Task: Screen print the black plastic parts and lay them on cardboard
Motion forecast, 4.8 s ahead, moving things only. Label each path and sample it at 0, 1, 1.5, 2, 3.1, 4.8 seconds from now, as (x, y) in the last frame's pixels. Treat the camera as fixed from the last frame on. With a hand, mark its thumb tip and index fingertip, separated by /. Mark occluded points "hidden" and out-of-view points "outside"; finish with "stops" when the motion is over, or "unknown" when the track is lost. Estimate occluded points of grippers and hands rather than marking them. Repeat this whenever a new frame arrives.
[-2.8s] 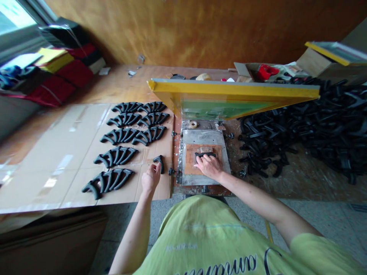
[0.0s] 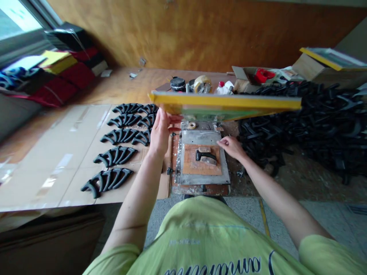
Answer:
yellow-edged screen printing frame: (215, 108) (217, 101) (217, 101) (204, 154) (204, 154) (216, 99)
wooden squeegee: (203, 118) (203, 118) (203, 118) (203, 118) (201, 136) hidden
black plastic handle: (205, 155) (152, 162) stops
black plastic handle: hidden (246, 150) (206, 154) hidden hidden (146, 168)
left hand: (160, 108)/(174, 112) (158, 166)/(158, 168) (161, 115)/(171, 113) (178, 157)/(177, 152) (179, 159)/(176, 153) (152, 166)/(151, 179)
right hand: (215, 146)/(219, 147) (244, 152)/(246, 149) (195, 162)/(194, 153) (224, 132)/(223, 127) (202, 140)/(200, 127) (245, 151)/(242, 149)

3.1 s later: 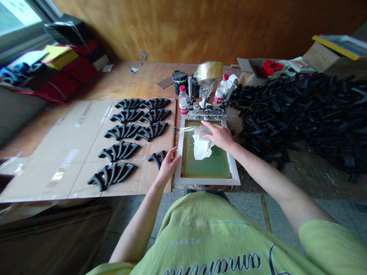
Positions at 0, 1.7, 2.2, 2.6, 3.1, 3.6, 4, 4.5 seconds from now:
yellow-edged screen printing frame: (206, 150) (219, 94) (219, 94) (216, 124) (205, 150) (205, 149) (207, 151) (216, 97)
wooden squeegee: (203, 131) hidden hidden (209, 107) (201, 136) (204, 149) (206, 126) hidden
black plastic handle: hidden (246, 146) (208, 152) (205, 151) hidden hidden hidden (207, 150)
left hand: (181, 155)/(178, 148) (154, 161)/(154, 174) (163, 116)/(169, 115) (164, 116)/(175, 119) (181, 154)/(178, 147) (182, 154)/(180, 150) (180, 149)/(178, 143) (166, 98)/(175, 101)
right hand: (205, 136)/(202, 123) (248, 147)/(245, 145) (213, 152)/(206, 149) (216, 151)/(210, 147) (204, 139)/(203, 132) (209, 153)/(204, 153) (207, 127)/(207, 113) (210, 151)/(214, 151)

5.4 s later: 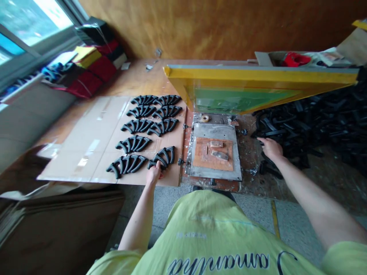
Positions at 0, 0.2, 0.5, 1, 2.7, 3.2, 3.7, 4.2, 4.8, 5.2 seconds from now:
yellow-edged screen printing frame: (235, 91) (235, 91) (235, 91) (221, 140) (230, 99) (233, 89) stops
black plastic handle: (171, 152) (171, 152) (171, 152) (171, 152) (171, 152) (171, 152) (171, 152) (171, 152) (172, 152) (177, 139)
black plastic handle: (166, 154) (166, 154) (166, 154) (166, 154) (166, 154) (166, 154) (166, 154) (166, 154) (166, 154) (171, 140)
black plastic handle: (161, 157) (161, 157) (161, 157) (161, 157) (161, 157) (161, 157) (161, 157) (161, 155) (159, 156) (164, 140)
black plastic handle: (154, 163) (155, 162) (155, 163) (155, 163) (155, 163) (155, 163) (155, 163) (155, 160) (153, 161) (157, 144)
black plastic handle: (261, 140) (249, 141) (228, 143) hidden (217, 150) (191, 158) (151, 170) (151, 168) (150, 169) (153, 151)
black plastic handle: hidden hidden hidden hidden hidden hidden hidden (233, 142) (215, 149) (215, 149)
left hand: (161, 162)/(163, 171) (160, 161)/(160, 170) (170, 130)/(173, 135) (179, 125)/(187, 129) (178, 96)/(188, 101) (194, 157)/(197, 162) (157, 168)/(160, 174) (171, 164)/(164, 160) (174, 160)/(167, 161) (176, 148)/(170, 147)

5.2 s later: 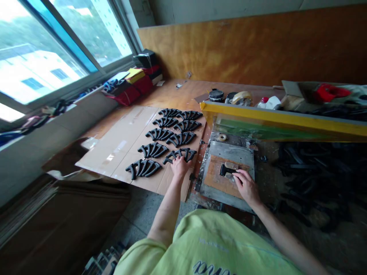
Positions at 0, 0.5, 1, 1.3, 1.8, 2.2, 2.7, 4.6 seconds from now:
yellow-edged screen printing frame: (264, 125) (264, 125) (239, 170) (230, 172) (230, 172) (230, 172) (251, 137) (229, 171)
wooden squeegee: hidden hidden (238, 141) (231, 155) (232, 171) (231, 170) (243, 121) (243, 121)
black plastic handle: (228, 170) (233, 173) hidden hidden hidden hidden (185, 184) (185, 184)
left hand: (189, 162)/(184, 159) (193, 147)/(188, 143) (202, 151)/(206, 153) (205, 170)/(202, 162) (205, 171)/(203, 164) (205, 171)/(202, 164) (202, 120)/(210, 124) (202, 172)/(200, 165)
right hand: (235, 177)/(232, 174) (217, 183)/(217, 167) (263, 161)/(261, 155) (230, 157)/(231, 149) (234, 173)/(229, 174) (229, 172)/(225, 165) (247, 165)/(251, 168) (253, 157)/(255, 145)

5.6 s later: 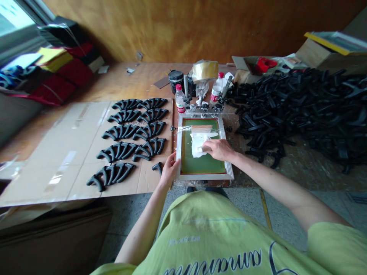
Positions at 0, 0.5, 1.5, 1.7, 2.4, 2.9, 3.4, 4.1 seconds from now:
yellow-edged screen printing frame: (203, 147) (212, 115) (215, 90) (215, 90) (211, 133) (204, 147) (203, 147) hidden
wooden squeegee: (205, 147) (204, 100) (204, 100) (204, 100) (204, 100) (198, 138) (201, 150) (204, 107)
black plastic handle: hidden (205, 149) (147, 175) (151, 171) stops
black plastic handle: hidden hidden (248, 151) (240, 140) hidden hidden hidden (147, 176)
left hand: (180, 159)/(176, 153) (153, 108)/(170, 109) (157, 174)/(158, 183) (161, 170)/(158, 179) (159, 124)/(173, 125) (179, 156)/(177, 151) (179, 156)/(179, 152) unknown
right hand: (205, 150)/(200, 147) (222, 134)/(224, 135) (251, 151)/(249, 152) (239, 143)/(241, 136) (221, 141)/(218, 139) (203, 142)/(201, 140) (208, 151)/(201, 151) (225, 132)/(227, 133)

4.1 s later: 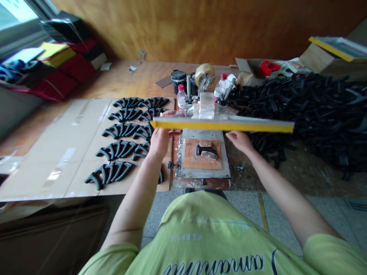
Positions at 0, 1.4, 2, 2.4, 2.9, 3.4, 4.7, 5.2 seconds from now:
yellow-edged screen printing frame: hidden (217, 93) (212, 134) (204, 149) (204, 148) (205, 148) (219, 92) (219, 92)
wooden squeegee: (207, 105) (207, 105) (207, 105) (201, 134) (203, 147) (204, 125) hidden hidden
black plastic handle: hidden (219, 147) hidden hidden hidden hidden (139, 182) (146, 181)
black plastic handle: hidden hidden hidden hidden hidden hidden (255, 147) (204, 150)
right hand: (227, 134)/(228, 136) (220, 144)/(224, 145) (221, 142)/(222, 141) (204, 136)/(203, 129) (207, 150)/(205, 151) (207, 127)/(207, 114) (253, 139)/(263, 142) (207, 150)/(203, 147)

